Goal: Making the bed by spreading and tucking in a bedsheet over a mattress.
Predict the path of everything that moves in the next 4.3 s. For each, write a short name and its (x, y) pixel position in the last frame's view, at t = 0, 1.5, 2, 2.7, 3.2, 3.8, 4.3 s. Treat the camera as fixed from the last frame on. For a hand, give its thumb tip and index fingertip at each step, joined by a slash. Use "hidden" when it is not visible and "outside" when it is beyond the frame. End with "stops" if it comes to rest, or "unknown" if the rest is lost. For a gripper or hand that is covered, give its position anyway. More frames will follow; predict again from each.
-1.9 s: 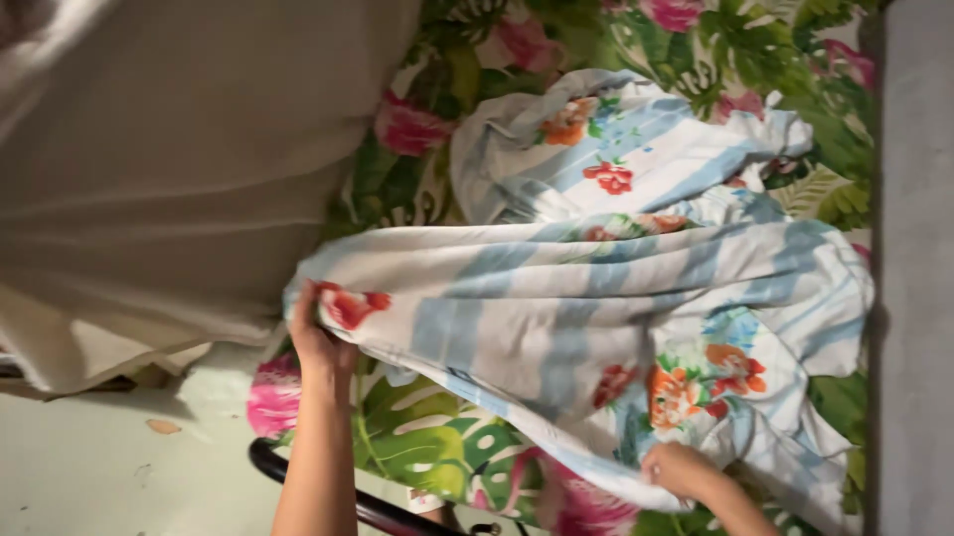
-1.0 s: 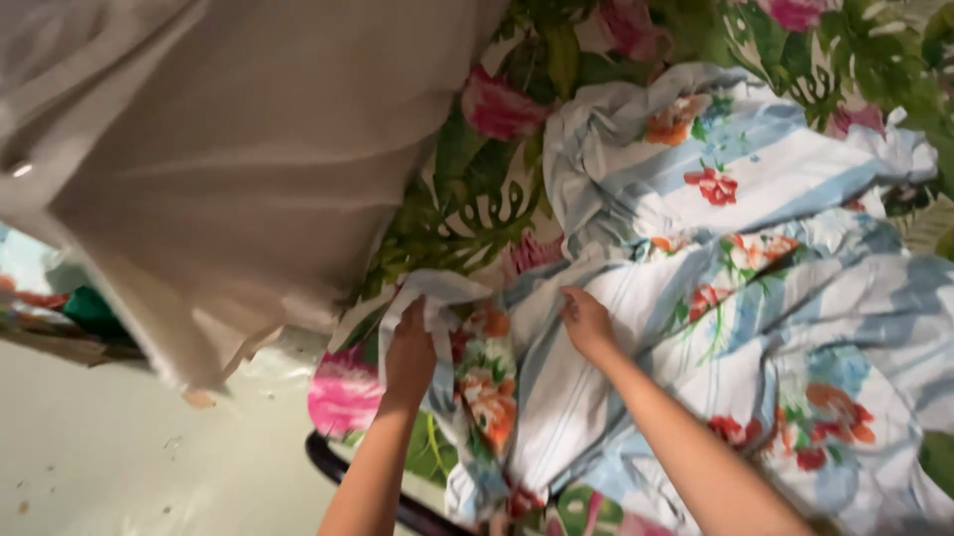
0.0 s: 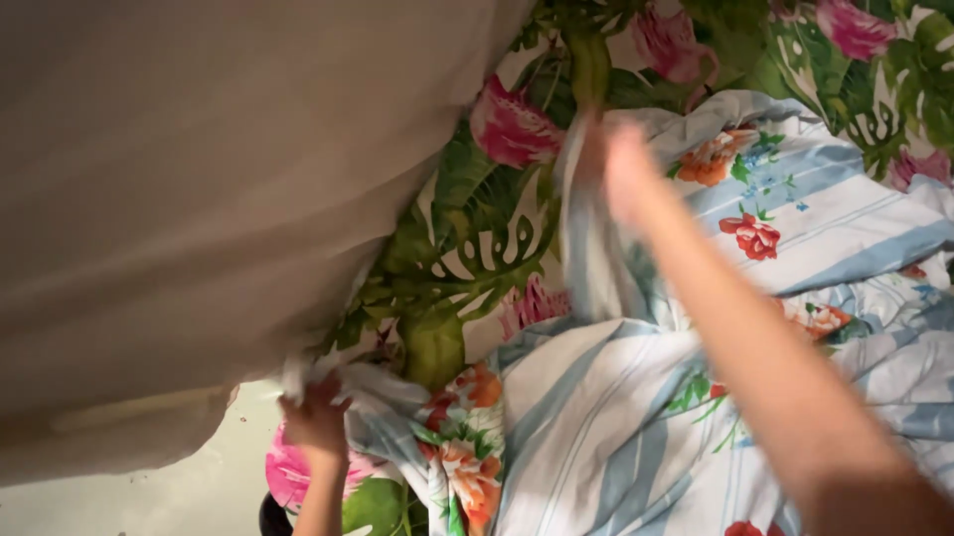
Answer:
blue and white striped floral bedsheet: (730, 365) (611, 354) (593, 360) (553, 386) (513, 410) (514, 426) (491, 423)
left hand: (316, 382)/(317, 381) (260, 431)/(246, 426) (267, 474)/(250, 461) (268, 529)/(264, 518) (353, 518)/(353, 500) (341, 528)/(354, 505) (356, 517)/(369, 502)
right hand: (602, 151)/(587, 143) (389, 219)/(383, 198) (383, 395)/(375, 369) (360, 469)/(354, 461) (307, 454)/(296, 426) (428, 441)/(426, 425) (300, 495)/(298, 489)

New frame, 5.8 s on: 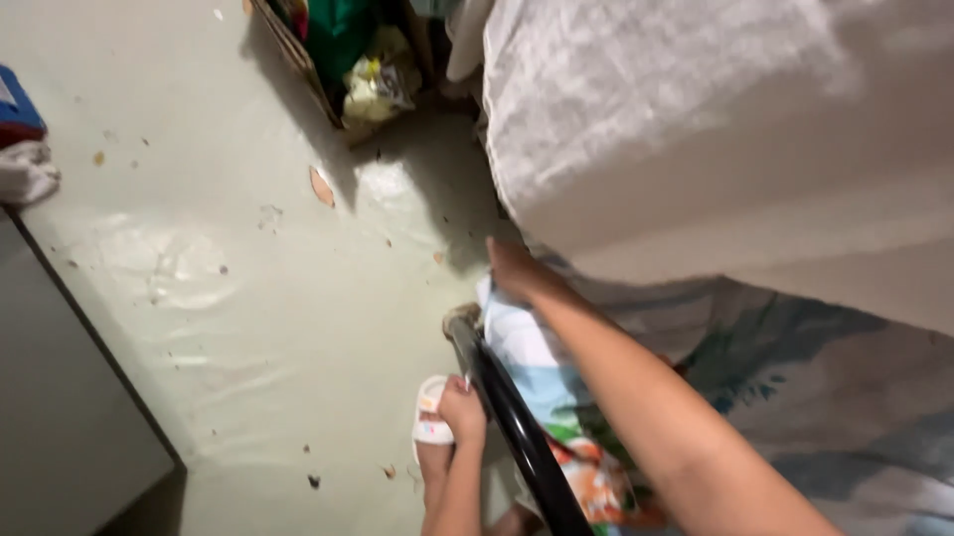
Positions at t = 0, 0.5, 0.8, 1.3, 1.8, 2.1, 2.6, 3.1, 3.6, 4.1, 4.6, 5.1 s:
blue and white striped floral bedsheet: (775, 417) (776, 401) (810, 402) (794, 397) (759, 397) (737, 408) (748, 420) (931, 429) outside outside outside outside
left hand: (469, 383)/(468, 389) (460, 345)/(449, 339) (518, 288)/(514, 278) (477, 300)/(473, 303) (484, 300)/(489, 299) (511, 315)/(516, 315) (518, 281)/(523, 282) (590, 332)/(585, 310) (653, 358)/(664, 311) (690, 380)/(689, 350) (698, 492)/(726, 482) (705, 482)/(708, 484)
right hand: (492, 253)/(489, 250) (499, 268)/(491, 261) (528, 260)/(523, 247) (529, 272)/(529, 262) (494, 308)/(509, 305) (517, 321)/(523, 322) (512, 322)/(510, 320) (698, 357)/(721, 331) (739, 221)/(738, 240) (786, 449)/(807, 421) outside outside

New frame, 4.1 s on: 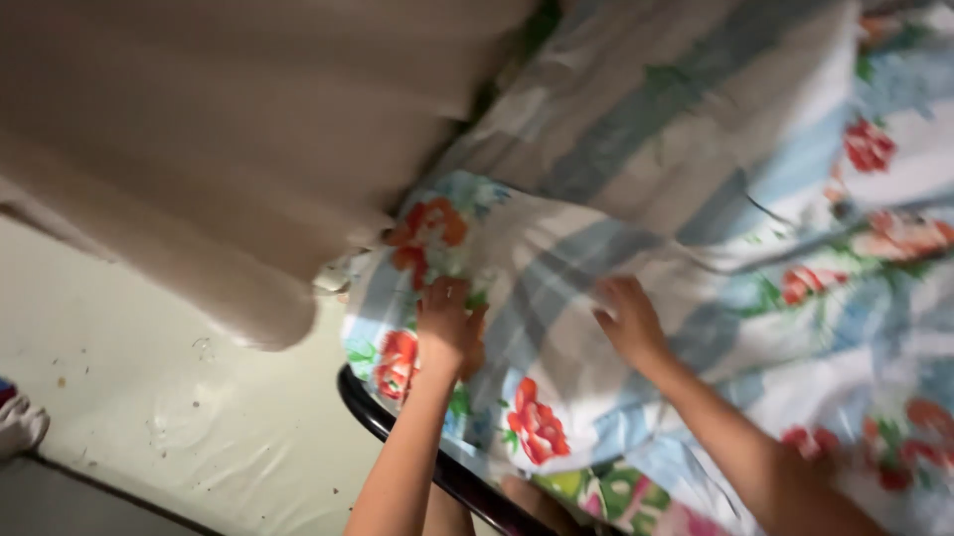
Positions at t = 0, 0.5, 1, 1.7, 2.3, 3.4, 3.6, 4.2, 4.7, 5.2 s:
blue and white striped floral bedsheet: (715, 253) (738, 297) (718, 311) (673, 277) (664, 260) (723, 269) (719, 260) (821, 296) (845, 319) (870, 325)
left hand: (483, 309)/(469, 288) (547, 381)/(567, 361) (546, 371)/(550, 371) (681, 432)/(689, 418) (796, 474)/(801, 469) (877, 467)/(888, 454) (903, 490)/(913, 471) outside outside outside
right hand: (595, 311)/(597, 282) (635, 465)/(646, 425) (692, 526)/(691, 530) (791, 507)/(798, 498) outside outside outside outside outside outside

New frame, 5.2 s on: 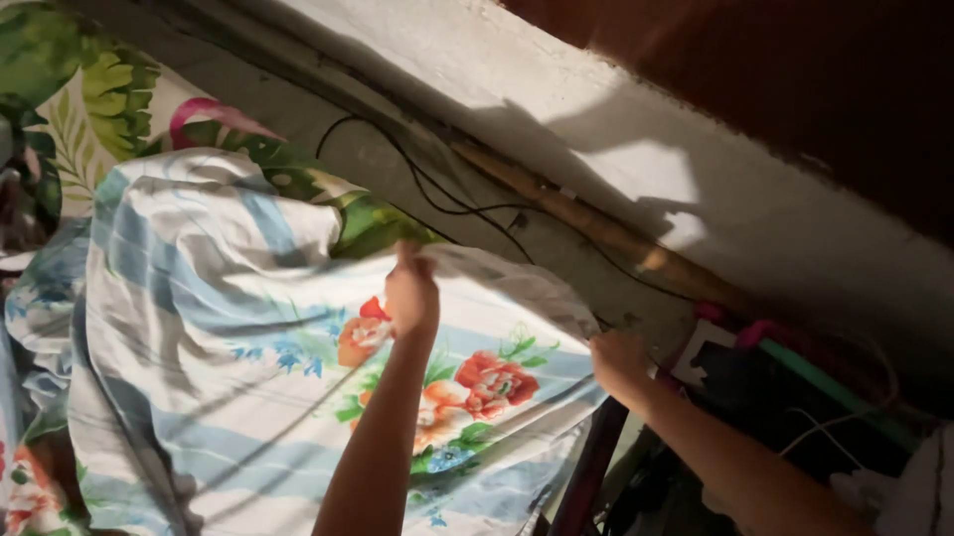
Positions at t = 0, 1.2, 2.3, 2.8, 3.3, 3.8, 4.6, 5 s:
blue and white striped floral bedsheet: (224, 365) (213, 451) (221, 478) (221, 478) (187, 458) (160, 476) (93, 498) (113, 484)
left hand: (423, 261)/(418, 251) (393, 485)/(385, 471) outside outside outside outside outside outside
right hand: (605, 354)/(603, 356) (560, 413)/(560, 411) outside outside outside outside outside outside

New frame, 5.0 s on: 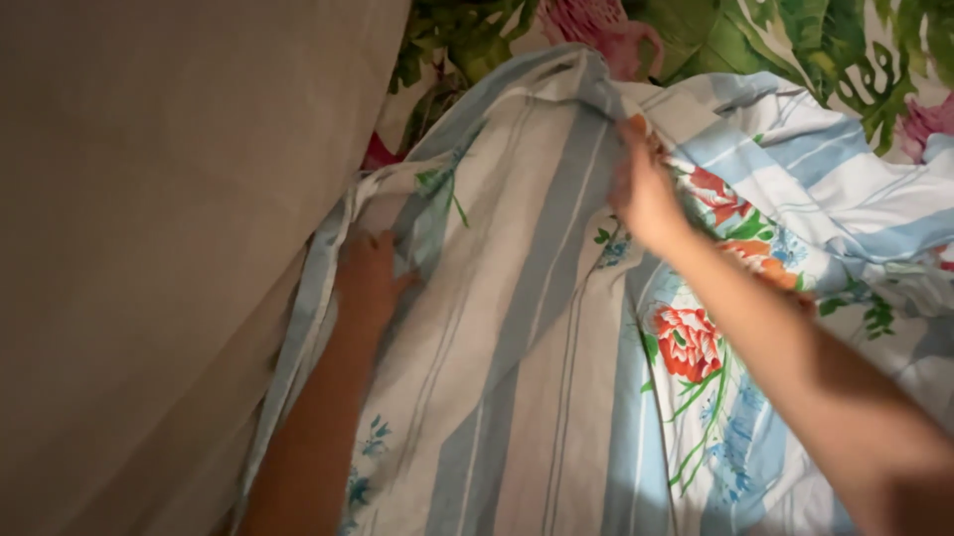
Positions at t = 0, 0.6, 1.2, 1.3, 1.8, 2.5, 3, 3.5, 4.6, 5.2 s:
blue and white striped floral bedsheet: (641, 328) (643, 329) (643, 356) (633, 406) stops
left hand: (416, 269)/(388, 224) (334, 221)/(305, 195) (463, 380)/(455, 338) (480, 408)/(472, 366) outside/(566, 514) outside outside outside outside outside
right hand: (614, 201)/(621, 131) (654, 232)/(650, 230) (693, 429)/(691, 387) (702, 470)/(709, 427) outside outside outside outside outside outside

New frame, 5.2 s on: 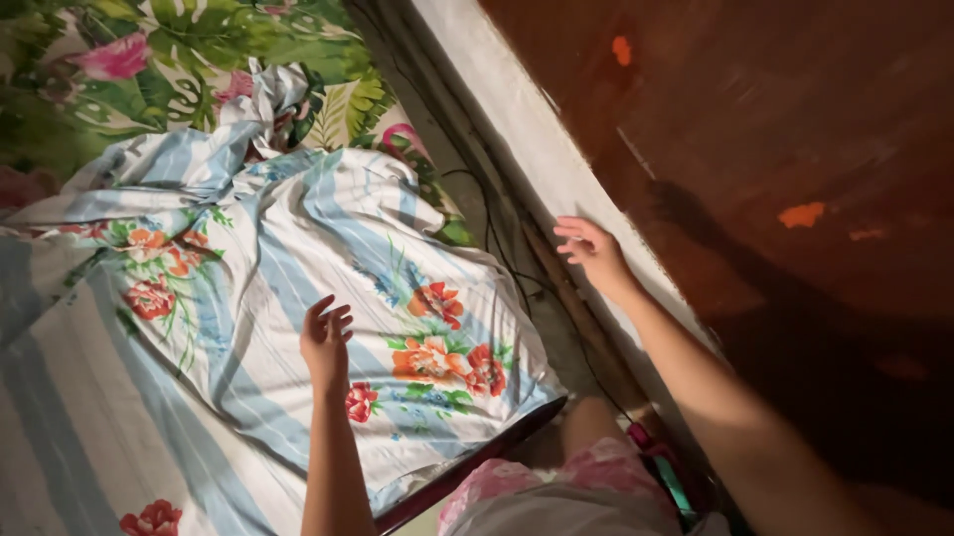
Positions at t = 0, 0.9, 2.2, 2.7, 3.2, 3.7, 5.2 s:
left hand: (335, 311)/(331, 296) (418, 259)/(408, 251) (415, 229)/(404, 220) (362, 186)/(351, 178) (270, 189)/(255, 189) (262, 198)/(246, 205) (266, 185)/(254, 200)
right hand: (569, 239)/(559, 219) (578, 118)/(558, 108) (551, 119)/(531, 107) (498, 92)/(480, 82) (352, 67)/(329, 59) (316, 95)/(290, 92) (281, 137)/(235, 140)

